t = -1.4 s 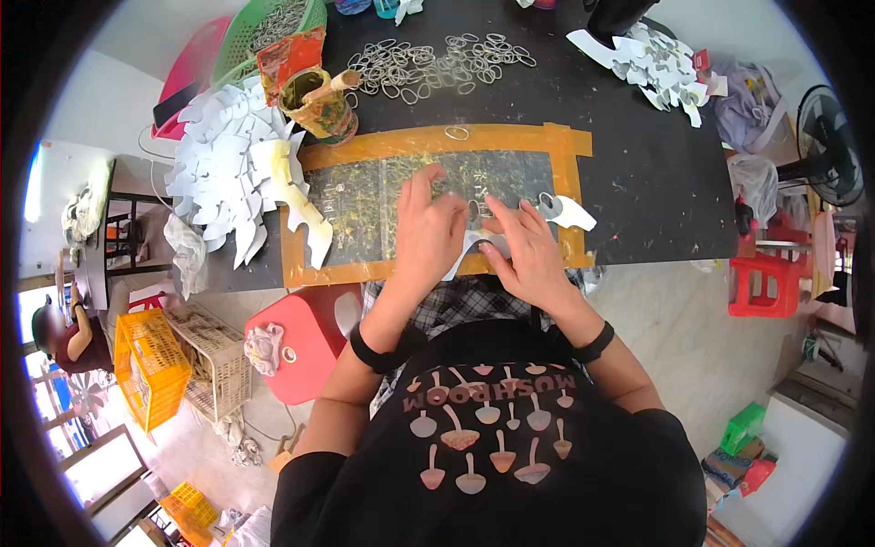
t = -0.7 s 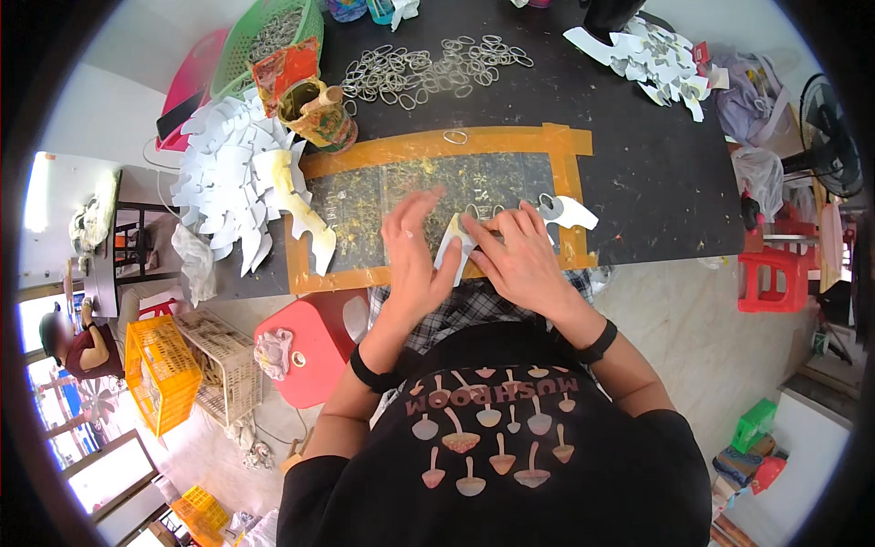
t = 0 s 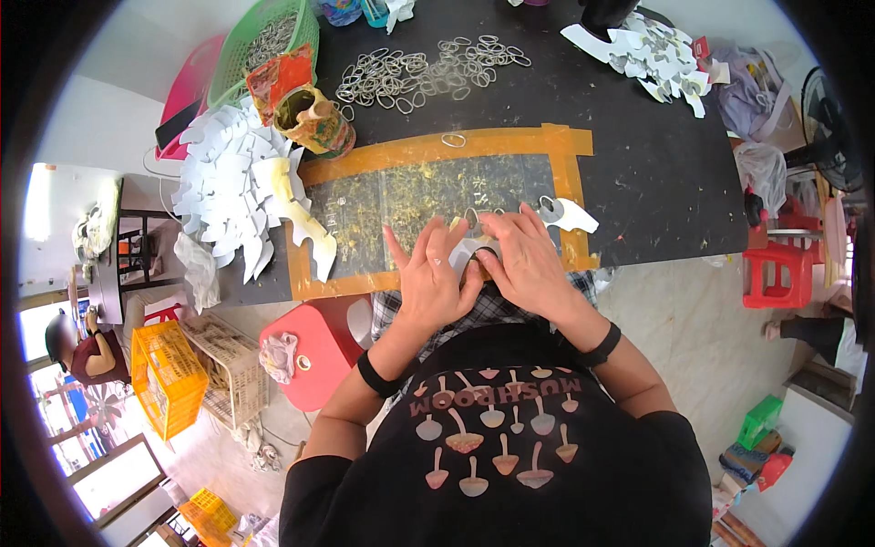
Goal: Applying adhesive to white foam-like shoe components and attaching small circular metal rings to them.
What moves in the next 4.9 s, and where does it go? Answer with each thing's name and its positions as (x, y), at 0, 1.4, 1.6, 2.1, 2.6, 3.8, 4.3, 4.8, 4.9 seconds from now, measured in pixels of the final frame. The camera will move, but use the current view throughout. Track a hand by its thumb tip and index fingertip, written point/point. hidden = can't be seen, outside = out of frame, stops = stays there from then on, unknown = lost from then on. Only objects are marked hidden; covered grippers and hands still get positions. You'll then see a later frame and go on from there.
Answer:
white foam shoe piece with metal rings: (481, 243) (486, 238) (472, 236) (478, 294) (530, 282) hidden hidden hidden hidden
white foam shoe piece with glued edge: (302, 219) (302, 219) (302, 219) (302, 219) (302, 219) (315, 247) (403, 252) (447, 242) (455, 240)
oval metal ring: (454, 141) (454, 141) (454, 141) (454, 141) (454, 141) (450, 142) (492, 241) (537, 235) (547, 221)
plain white foam shoe piece: hidden hidden hidden hidden hidden (280, 198) (306, 222) stops
left hand: (471, 261)/(445, 227) (464, 267)/(469, 237) (461, 267)/(462, 239) (464, 260)/(467, 267) (415, 295)/(457, 243) (329, 258)/(324, 251) (441, 263)/(443, 257) (481, 268)/(480, 273) (474, 281)/(465, 278)
right hand: (486, 253)/(483, 217) (503, 227)/(507, 195) (480, 233)/(484, 213) (484, 275)/(480, 217) (565, 228)/(547, 229) (461, 141)/(449, 132) (499, 227)/(490, 214) (532, 246)/(536, 212) (542, 235)/(546, 202)

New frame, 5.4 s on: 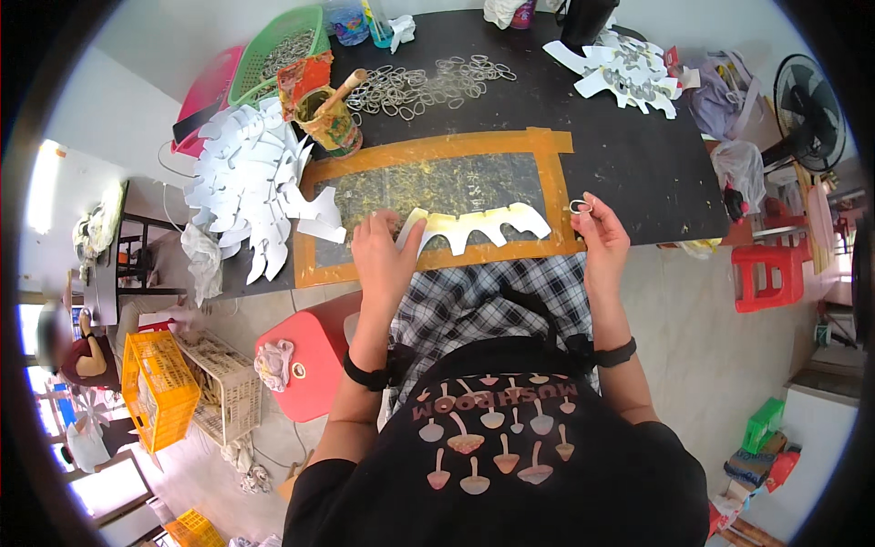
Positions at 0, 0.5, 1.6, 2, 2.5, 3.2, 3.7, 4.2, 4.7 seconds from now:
white foam shoe piece with glued edge: (472, 224) (459, 225) (461, 224) (462, 230) (445, 229) (439, 227) (431, 242) (434, 236) (435, 234)
oval metal ring: (580, 206) (578, 201) (564, 203) (459, 206) (438, 211) (437, 217) stops
left hand: (417, 228)/(400, 225) (430, 231)/(419, 217) (398, 229)/(381, 210) (436, 237)/(419, 213) (437, 238)/(419, 216) (440, 254)/(415, 226) (437, 239)/(431, 210) (437, 243)/(437, 238) (437, 240)/(440, 230)
right hand: (583, 212)/(584, 195) (594, 204)/(596, 190) (563, 214)/(564, 199) (473, 215)/(471, 206) (457, 217)/(453, 209) (448, 225)/(450, 219) (446, 236)/(446, 230) (458, 225)/(451, 218) (454, 242)/(459, 240)

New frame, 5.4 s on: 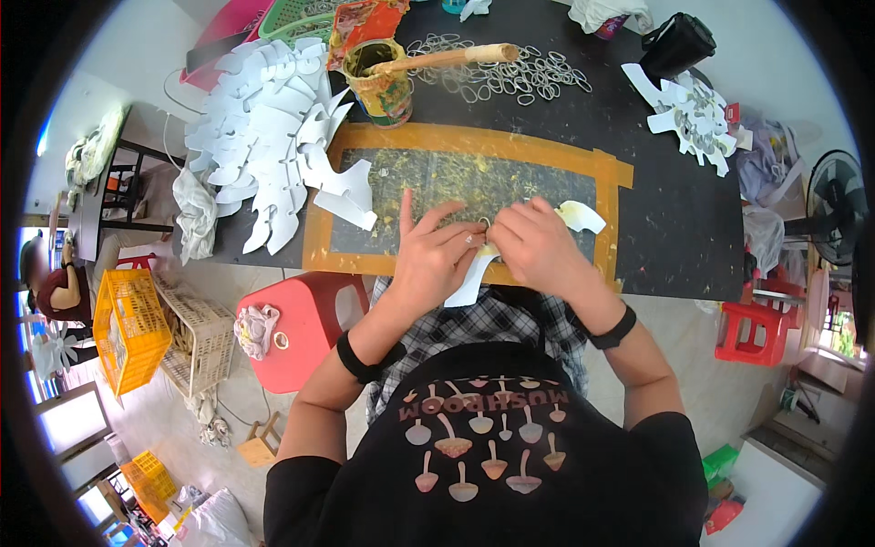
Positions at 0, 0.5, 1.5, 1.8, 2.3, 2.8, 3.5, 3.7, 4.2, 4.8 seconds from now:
white foam shoe piece with glued edge: (489, 252) (497, 249) (525, 231) (518, 237) (517, 242) (496, 250) (503, 249) (503, 251) (503, 251) (494, 249)
left hand: (476, 247)/(480, 242) (482, 240)/(484, 234) (513, 217)/(518, 215) (480, 242)/(486, 236) (475, 248)/(484, 242) (474, 247)/(481, 238) (471, 248)/(484, 241) (471, 248)/(485, 241) (471, 249)/(483, 241) (472, 239)/(485, 230)
right hand: (504, 250)/(503, 247) (515, 240)/(504, 223) (548, 233)/(548, 204) (562, 242)/(573, 238) (531, 247)/(540, 244) (508, 252)/(496, 236) (517, 242)/(508, 233) (512, 245)/(504, 234) (518, 260)/(507, 241) (504, 257)/(507, 224)

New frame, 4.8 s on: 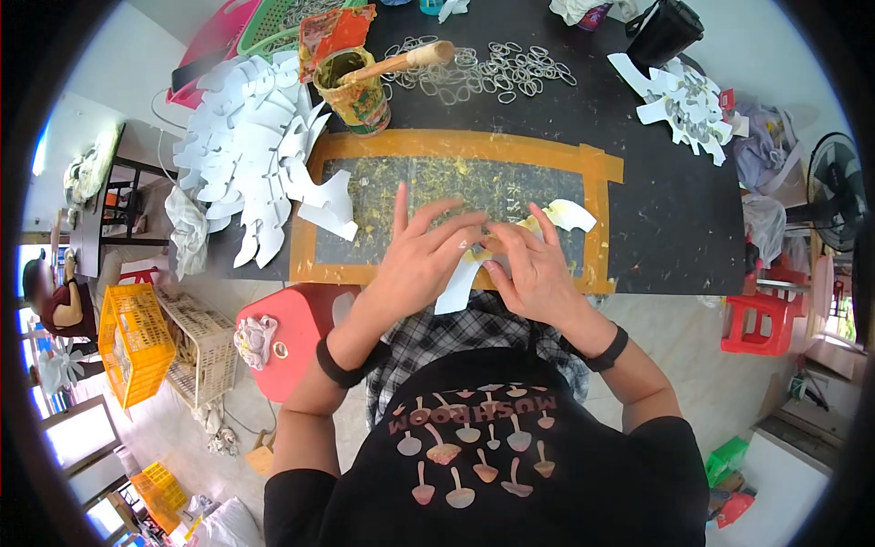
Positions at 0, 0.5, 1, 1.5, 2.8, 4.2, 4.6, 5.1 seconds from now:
white foam shoe piece with glued edge: (481, 254) (479, 256) (476, 260) (491, 255) (481, 306) (444, 255) (436, 239) (427, 233)
oval metal ring: (481, 235) (471, 234) (472, 235) (471, 249) (471, 265) (445, 233) (444, 213) (435, 207)
left hand: (458, 245)/(471, 235) (448, 246)/(450, 226) (447, 280)/(466, 254) (460, 251)/(449, 250) (456, 288)/(461, 294) (436, 271)/(437, 265) (429, 256)/(431, 249) (423, 248)/(422, 238)
right hand: (492, 262)/(493, 228) (491, 258)/(491, 227) (484, 266)/(488, 250) (482, 265)/(489, 247) (467, 268)/(473, 285) (508, 127)/(514, 163) (451, 100)/(450, 95) (451, 110)/(450, 102)

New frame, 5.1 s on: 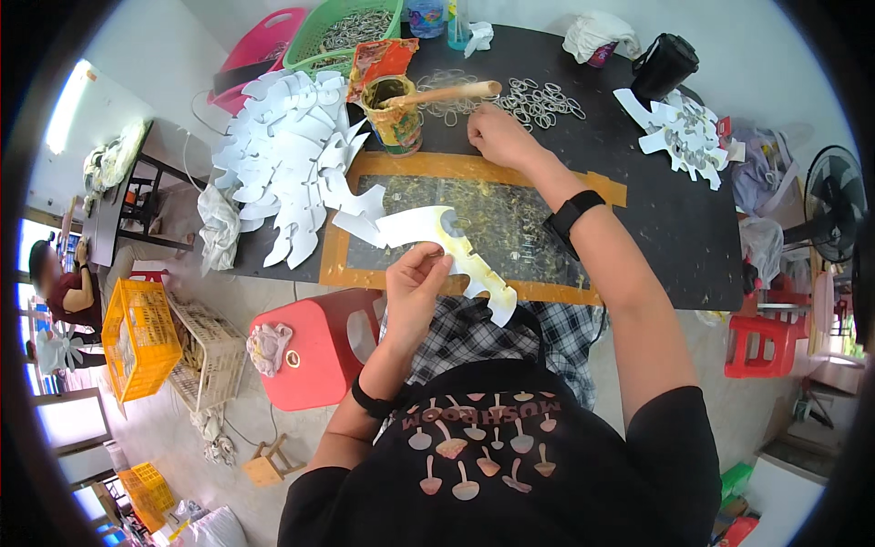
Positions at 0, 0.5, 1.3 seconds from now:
oval metal ring: (474, 134) (488, 148) (478, 253)
right hand: (473, 139)/(473, 131) (491, 144)/(486, 140) (488, 256)/(487, 238)

